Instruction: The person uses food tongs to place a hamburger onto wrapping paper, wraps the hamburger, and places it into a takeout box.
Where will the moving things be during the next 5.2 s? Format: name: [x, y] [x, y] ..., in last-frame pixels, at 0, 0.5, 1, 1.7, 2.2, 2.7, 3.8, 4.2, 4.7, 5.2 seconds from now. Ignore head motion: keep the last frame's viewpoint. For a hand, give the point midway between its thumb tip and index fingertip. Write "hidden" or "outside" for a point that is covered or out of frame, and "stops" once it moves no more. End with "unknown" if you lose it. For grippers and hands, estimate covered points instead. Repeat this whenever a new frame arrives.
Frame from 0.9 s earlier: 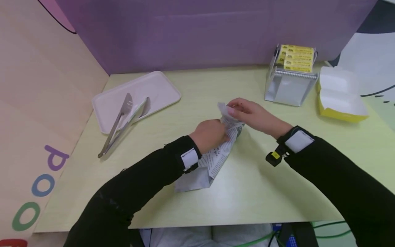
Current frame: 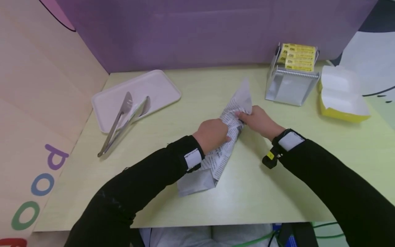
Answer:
hamburger in newsprint wrapping paper: [228, 139] [230, 138] [230, 142] [231, 142] [233, 140] [232, 143] [229, 154] [228, 153] [219, 156] [216, 155]
left hand: [226, 139] [227, 139] [228, 138] [231, 137] [231, 136] [232, 132] [229, 135] [231, 135] [230, 139] [220, 138]
right hand: [237, 115] [249, 109] [239, 116] [234, 100] [236, 93] [225, 95] [222, 115] [225, 120] [225, 131] [221, 152]

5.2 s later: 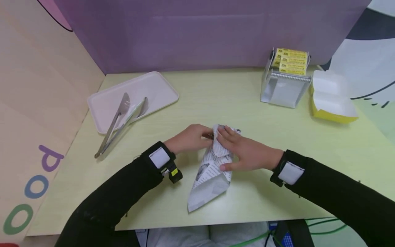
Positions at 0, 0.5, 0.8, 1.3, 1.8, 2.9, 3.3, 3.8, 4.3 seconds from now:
hamburger in newsprint wrapping paper: [215, 155] [216, 155] [216, 155] [218, 155] [218, 155] [226, 152] [226, 151] [229, 146] [228, 144]
left hand: [218, 139] [215, 135] [215, 136] [220, 132] [227, 139] [228, 139] [229, 140] [228, 143] [228, 139]
right hand: [220, 152] [218, 158] [219, 158] [222, 159] [223, 158] [227, 186] [233, 179] [236, 158] [235, 136]

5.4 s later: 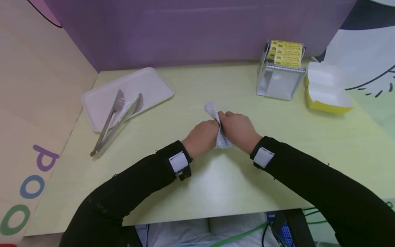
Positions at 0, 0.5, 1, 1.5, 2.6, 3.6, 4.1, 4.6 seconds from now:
left hand: [220, 134] [223, 136] [218, 130] [217, 129] [220, 141] [225, 141] [223, 134] [215, 143]
right hand: [223, 121] [223, 123] [225, 119] [225, 120] [230, 119] [231, 137] [229, 134] [227, 145]

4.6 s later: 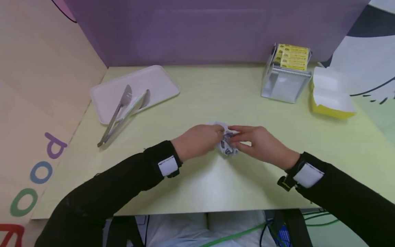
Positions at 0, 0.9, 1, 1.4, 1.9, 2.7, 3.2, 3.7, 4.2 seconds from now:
hamburger in newsprint wrapping paper: [226, 140] [222, 136] [222, 135] [223, 133] [225, 137] [227, 141] stops
left hand: [220, 140] [218, 136] [218, 135] [218, 138] [218, 138] [225, 140] [225, 142] [225, 128] [223, 129]
right hand: [232, 143] [227, 140] [226, 141] [221, 140] [229, 120] [228, 125] [229, 130] [228, 136] [230, 136]

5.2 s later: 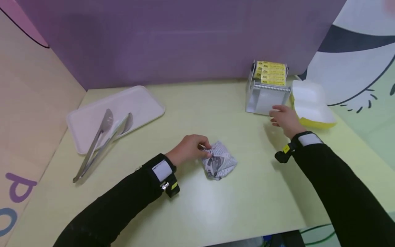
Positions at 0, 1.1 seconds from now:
right hand: [271, 108] [278, 98]

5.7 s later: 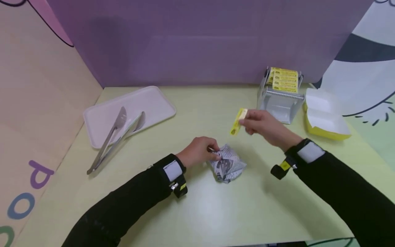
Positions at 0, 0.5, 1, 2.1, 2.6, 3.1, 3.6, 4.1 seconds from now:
yellow sticker label: [238, 121] [223, 153] stops
right hand: [243, 123] [227, 155] [226, 156] [227, 153] [223, 150] [222, 148] [222, 150] [222, 152]

